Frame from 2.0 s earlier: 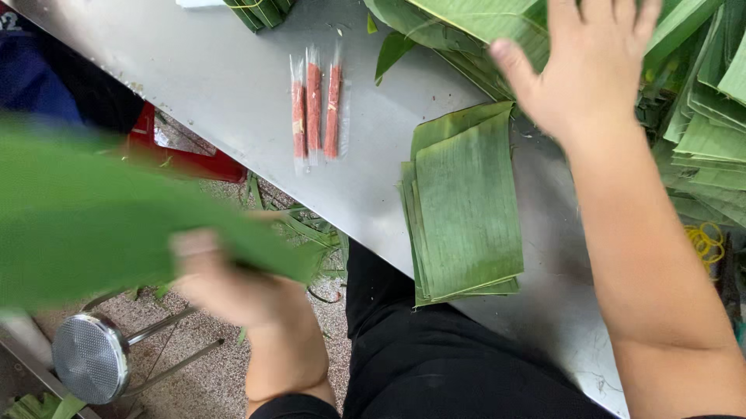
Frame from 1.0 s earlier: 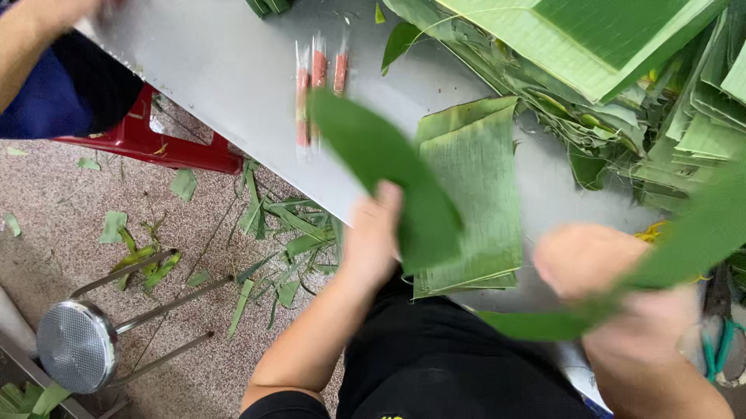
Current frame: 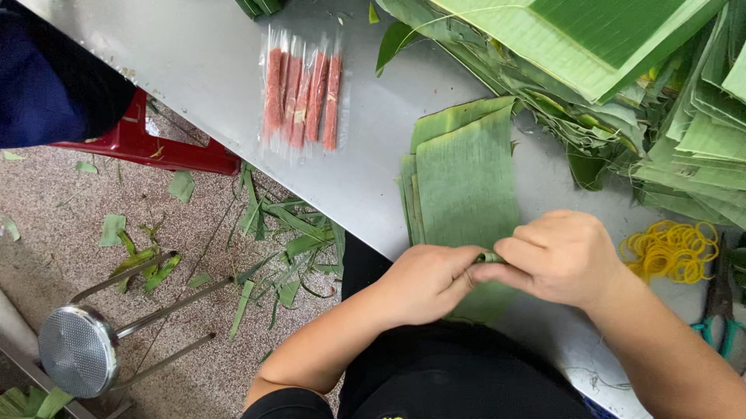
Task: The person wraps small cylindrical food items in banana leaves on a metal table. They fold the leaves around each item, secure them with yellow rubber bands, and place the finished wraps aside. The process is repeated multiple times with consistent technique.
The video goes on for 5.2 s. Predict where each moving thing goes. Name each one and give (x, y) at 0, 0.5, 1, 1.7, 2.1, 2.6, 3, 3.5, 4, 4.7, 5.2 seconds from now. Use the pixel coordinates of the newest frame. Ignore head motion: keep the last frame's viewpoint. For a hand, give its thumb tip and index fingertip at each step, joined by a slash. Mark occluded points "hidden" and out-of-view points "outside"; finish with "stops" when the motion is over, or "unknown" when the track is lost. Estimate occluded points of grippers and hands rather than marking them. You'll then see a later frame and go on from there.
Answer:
dark green banana leaf piece: (485, 285) (470, 200) (462, 197) (462, 196) (462, 196) (465, 198) (462, 197) (463, 190) (462, 183) (456, 230) (457, 231)
plastic-wrapped pink meat stick: (332, 102) (332, 102) (359, 107) (451, 230) (463, 239) (474, 238) hidden hidden hidden hidden hidden
left hand: (488, 279)/(481, 270) (403, 160)/(390, 137) (349, 122)/(338, 108) (413, 224)/(430, 223) (433, 238)/(420, 246) (450, 266)/(456, 240) (449, 244)/(457, 226) (454, 232)/(457, 207) (456, 234)/(463, 215) (435, 293)/(447, 268) (447, 305)/(451, 266)
right hand: (481, 273)/(514, 260) (519, 231)/(508, 211) (444, 270)/(443, 240) (496, 238)/(484, 253) (486, 243)/(505, 256) (479, 264)/(478, 238) (477, 241)/(476, 216) (474, 235)/(469, 210) (489, 230)/(474, 205) (476, 283)/(469, 245) (476, 289)/(470, 246)

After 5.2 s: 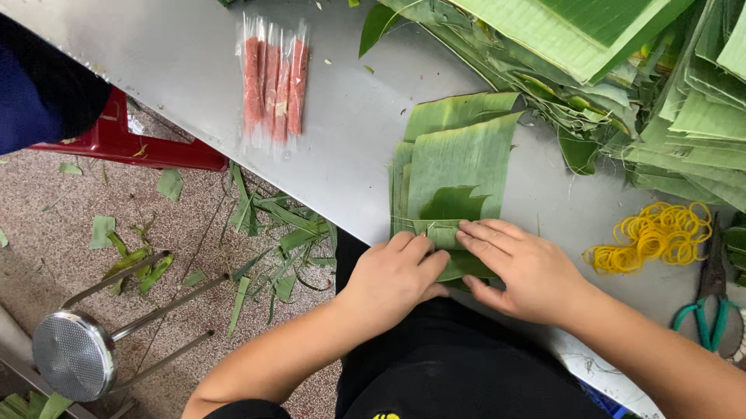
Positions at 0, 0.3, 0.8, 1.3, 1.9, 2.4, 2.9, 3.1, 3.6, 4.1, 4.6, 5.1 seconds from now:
dark green banana leaf piece: (448, 221) (448, 223) (451, 203) (457, 198) hidden hidden hidden hidden hidden hidden hidden hidden
banana leaf wrapper: (459, 175) (460, 176) (458, 196) (461, 201) (457, 179) (444, 179) (421, 230) (436, 247) (446, 251) (446, 288) (465, 283) (469, 281)
left hand: (440, 296)/(442, 256) (439, 304)/(437, 269) (436, 225)/(431, 220) (452, 237)/(456, 216) (449, 194)/(440, 181) (454, 190)/(431, 153) (440, 246)/(423, 215) (454, 264)/(445, 205) (449, 279)/(454, 211) (428, 287)/(472, 263) (450, 323)/(458, 233) (471, 304)/(462, 237)
right hand: (469, 280)/(461, 236) (471, 279)/(459, 239) (467, 236)/(470, 212) (467, 237)/(468, 212) (467, 200)/(467, 176) (472, 192)/(469, 150) (449, 262)/(444, 230) (454, 287)/(439, 246) (446, 279)/(445, 222) (438, 298)/(439, 279) (476, 239)/(461, 228) (477, 241)/(460, 242)

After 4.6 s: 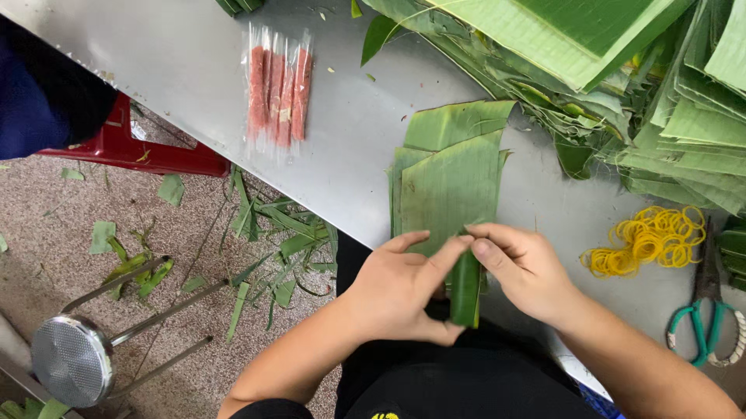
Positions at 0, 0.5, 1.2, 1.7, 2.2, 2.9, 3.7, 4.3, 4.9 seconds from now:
banana leaf wrapper: (465, 285) (468, 283) (463, 278) (459, 296) (434, 241) (443, 254) (374, 210) (312, 123) (312, 123)
dark green banana leaf piece: (589, 21) (589, 21) (589, 21) (589, 21) (589, 21) (589, 21) (589, 21) (387, 164) (341, 186)
yellow rubber band: hidden hidden (674, 220) (496, 241) (428, 241) (450, 257) (379, 211) (318, 125) (318, 125)
left hand: (450, 326)/(457, 236) (470, 306)/(462, 240) (464, 326)/(455, 228) (461, 343)/(467, 232) (437, 291)/(454, 204) (467, 296)/(433, 203) (392, 255)/(371, 168) (391, 176)/(398, 158) (328, 170)/(335, 156)
right hand: (475, 242)/(460, 232) (476, 244)/(460, 245) (670, 224)/(677, 222) (497, 250)/(490, 247) (452, 292)/(460, 287) (472, 295)/(432, 269) (498, 117)/(503, 100) (434, 242)/(434, 218) (624, 162)/(601, 198)

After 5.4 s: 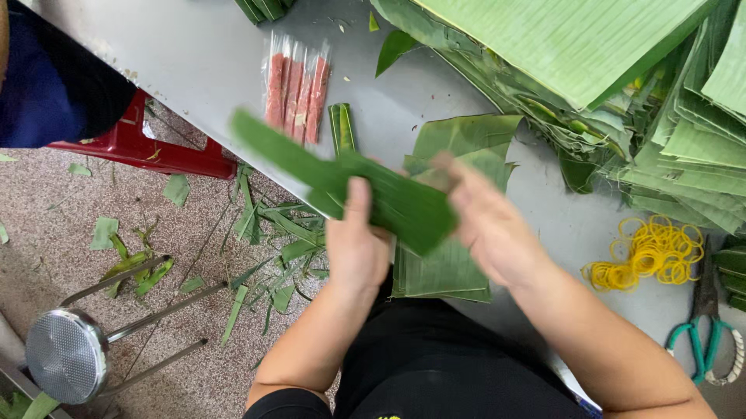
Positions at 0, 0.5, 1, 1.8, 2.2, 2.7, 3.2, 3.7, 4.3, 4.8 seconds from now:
dark green banana leaf piece: (361, 192) (153, 219) (294, 206) (369, 167) (375, 168) (447, 254) (460, 278) (455, 224) (465, 221) (465, 221)
pale green banana leaf piece: (449, 256) (449, 256) (455, 206) (448, 197) (454, 209) (445, 254) (459, 279) (459, 197) stops
plastic-wrapped pink meat stick: (317, 99) (317, 99) (317, 99) (317, 99) (317, 99) (317, 99) (317, 99) (321, 79) (436, 239) (463, 261)
left hand: (359, 185)/(371, 167) (141, 214)/(127, 173) (281, 206)/(300, 175) (414, 233)/(419, 221) (416, 230)/(418, 213) (406, 211)/(446, 215) (463, 286)/(448, 274) (322, 100)/(312, 87) (427, 238)/(436, 226) (430, 258)/(419, 265)
right hand: (464, 200)/(441, 183) (490, 232)/(475, 216) (461, 268)/(459, 256) (449, 240)/(449, 222) (459, 249)/(459, 219) (451, 317)/(434, 277) (468, 250)/(493, 251) (456, 276)/(432, 251) (478, 260)/(458, 241) (496, 264)/(506, 280)

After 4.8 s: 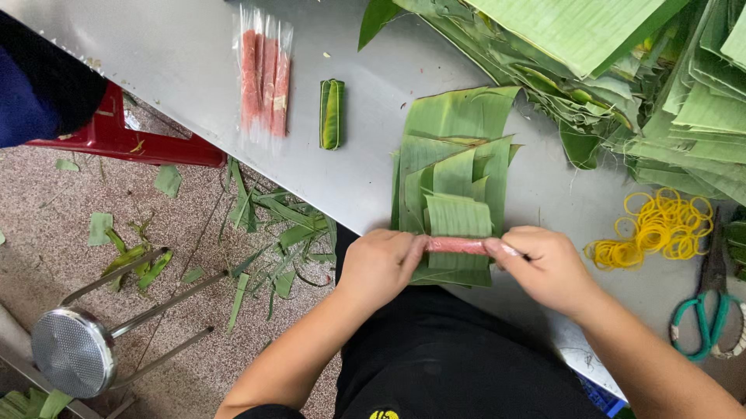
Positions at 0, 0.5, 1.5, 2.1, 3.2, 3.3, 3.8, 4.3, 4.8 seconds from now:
dark green banana leaf piece: (457, 212) (458, 210) (448, 195) (453, 213) hidden hidden hidden hidden hidden
pale green banana leaf piece: (455, 180) (455, 180) (452, 171) (455, 201) hidden hidden hidden hidden hidden
banana leaf wrapper: (472, 198) (472, 198) (459, 222) (455, 209) (449, 178) (444, 172) (448, 198) (451, 243) (458, 261)
left hand: (422, 243)/(412, 251) (443, 271)/(452, 243) (438, 280)/(441, 264) (443, 223)/(445, 206) (443, 197)/(440, 166) (440, 195)/(436, 155) (460, 220)/(455, 185) (455, 259)/(454, 183) (454, 272)/(463, 216)
right hand: (491, 247)/(502, 262) (480, 270)/(471, 241) (466, 221)/(460, 198) (465, 242)/(462, 225) (467, 198)/(454, 172) (461, 193)/(453, 160) (460, 220)/(472, 158) (454, 282)/(456, 214) (455, 285)/(447, 240)

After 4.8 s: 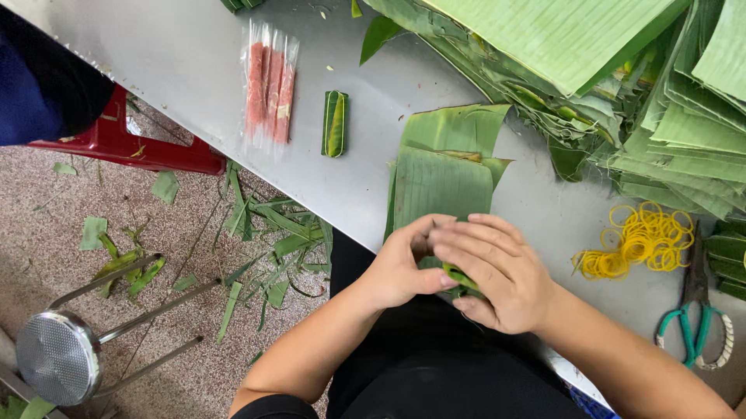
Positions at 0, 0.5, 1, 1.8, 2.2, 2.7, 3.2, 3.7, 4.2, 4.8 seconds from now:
banana leaf wrapper: (455, 270) (458, 283) (471, 272) (473, 271) (467, 271) (372, 219) (437, 230) (429, 252) (451, 243) (391, 193)
yellow rubber band: hidden hidden hidden (622, 224) (490, 243) (476, 212) (432, 227) (446, 240) (460, 239) (399, 180)
left hand: (451, 280)/(460, 226) (451, 282)/(473, 249) (453, 286)/(479, 243) (472, 313)/(461, 224) (457, 315)/(462, 223) (394, 263)/(376, 169) (432, 275)/(431, 194) (456, 269)/(407, 218) (460, 283)/(442, 192) (408, 214)/(388, 156)
right hand: (452, 293)/(445, 249) (446, 295)/(449, 261) (488, 257)/(470, 249) (611, 219)/(622, 223) (502, 263)/(497, 256) (605, 186)/(589, 212) (448, 278)/(450, 271) (505, 228)/(461, 195) (462, 273)/(449, 235) (429, 186)/(426, 165)

